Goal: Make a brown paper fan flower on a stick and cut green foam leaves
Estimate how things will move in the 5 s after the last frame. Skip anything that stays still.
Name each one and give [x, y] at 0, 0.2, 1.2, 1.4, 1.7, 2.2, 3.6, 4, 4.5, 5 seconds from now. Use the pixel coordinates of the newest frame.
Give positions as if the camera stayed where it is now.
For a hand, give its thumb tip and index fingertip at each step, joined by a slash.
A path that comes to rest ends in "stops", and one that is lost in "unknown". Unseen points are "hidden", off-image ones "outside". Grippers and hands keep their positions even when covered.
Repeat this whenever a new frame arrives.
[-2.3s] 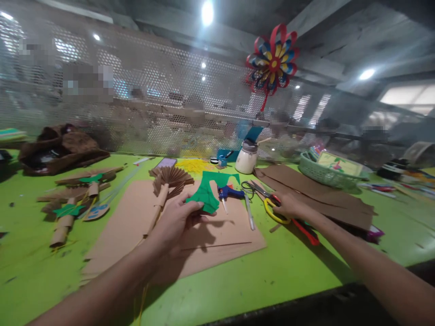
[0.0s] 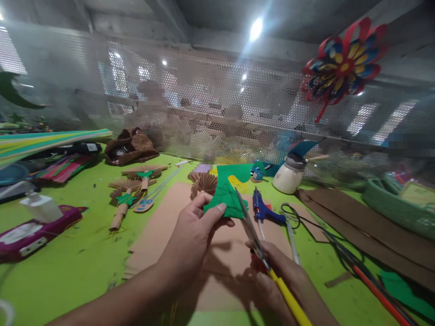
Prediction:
right hand: [256, 272]/[247, 246] [256, 273]/[248, 249] [257, 273]/[248, 249] [256, 272]/[248, 248] [257, 272]/[249, 247] [257, 269]/[248, 248] [254, 269]/[245, 250] stops

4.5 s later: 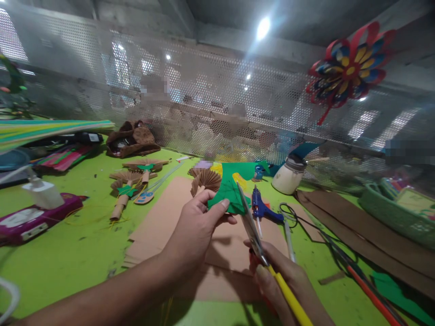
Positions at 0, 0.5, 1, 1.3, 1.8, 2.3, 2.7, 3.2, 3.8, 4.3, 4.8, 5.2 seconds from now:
left hand: [234, 200]/[232, 202] [234, 200]/[234, 202] [234, 200]/[233, 203] [234, 200]/[233, 203] [233, 201]/[233, 202] [233, 200]/[233, 202] [234, 201]/[235, 202] [234, 199]/[236, 200] [233, 200]/[235, 201] [234, 200]/[235, 200] [233, 200]/[235, 201] [225, 192]/[223, 208]
right hand: [255, 263]/[244, 249] [256, 263]/[245, 246] [256, 263]/[244, 250] [256, 263]/[245, 251] [256, 262]/[246, 251] [257, 264]/[245, 254] [257, 265]/[246, 253] [258, 265]/[246, 256] [259, 267]/[248, 254] [260, 265]/[247, 258] [260, 264]/[247, 257] [261, 264]/[245, 262]

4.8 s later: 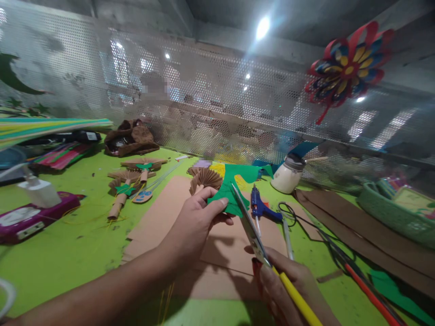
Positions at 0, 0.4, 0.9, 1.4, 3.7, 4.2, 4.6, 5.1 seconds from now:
green foam sheet: [230, 191] [227, 195] [228, 195] [232, 200] [235, 206] [236, 207] [236, 208] [233, 209]
scissors with yellow and red handles: [266, 261] [263, 259] [264, 257] [268, 255] [266, 260] [272, 251] [277, 243] [283, 235]
left hand: [231, 198]/[234, 199] [223, 190]/[222, 207] [224, 200]/[217, 203] [231, 206]/[219, 212] [235, 209]/[231, 231] [236, 209]/[231, 231] [235, 208]/[237, 228] [235, 220]/[242, 214]
right hand: [258, 262]/[246, 256] [259, 262]/[243, 260] [263, 260]/[245, 254] [269, 256]/[249, 253] [270, 259]/[246, 256] unknown

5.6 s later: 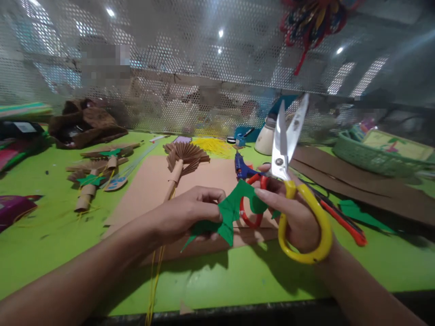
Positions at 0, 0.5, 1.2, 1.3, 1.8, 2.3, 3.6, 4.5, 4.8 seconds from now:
green foam sheet: [231, 207] [236, 185] [213, 159] [200, 149] [195, 146] [209, 158] stops
scissors with yellow and red handles: [280, 179] [286, 174] [293, 174] [291, 175] [245, 200] [249, 205] [246, 208] stops
left hand: [224, 224]/[233, 221] [216, 180]/[224, 188] [206, 168]/[209, 170] [194, 159]/[197, 159] [190, 156]/[193, 159] [204, 167]/[208, 173] stops
right hand: [259, 189]/[259, 169] [266, 183]/[268, 164] [276, 176]/[278, 160] [272, 181]/[270, 167] [240, 212]/[234, 208] [240, 211]/[235, 221] [238, 215]/[234, 220] [238, 216]/[230, 212] [238, 214]/[230, 211]

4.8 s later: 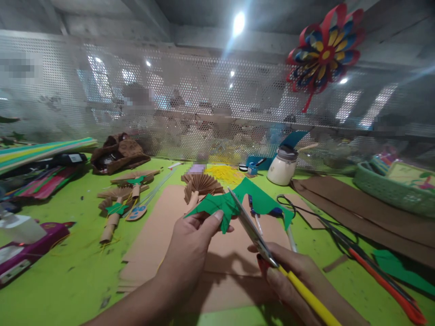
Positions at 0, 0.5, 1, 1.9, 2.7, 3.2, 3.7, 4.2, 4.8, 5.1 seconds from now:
left hand: [226, 211]/[232, 220] [226, 211]/[233, 219] [226, 210]/[232, 207] [226, 211]/[233, 220] [226, 213]/[233, 213] [226, 212]/[234, 219] stops

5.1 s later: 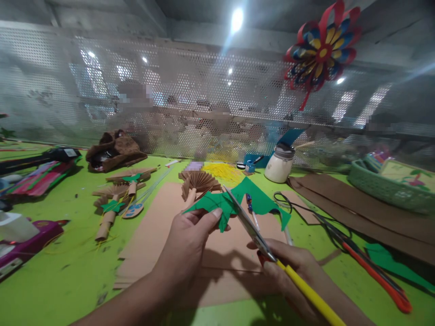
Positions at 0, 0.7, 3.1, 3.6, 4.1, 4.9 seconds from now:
left hand: [223, 209]/[229, 216] [216, 196]/[215, 198] [224, 215]/[215, 222] stops
right hand: [260, 264]/[247, 254] [260, 260]/[249, 246] [272, 252]/[247, 254] unknown

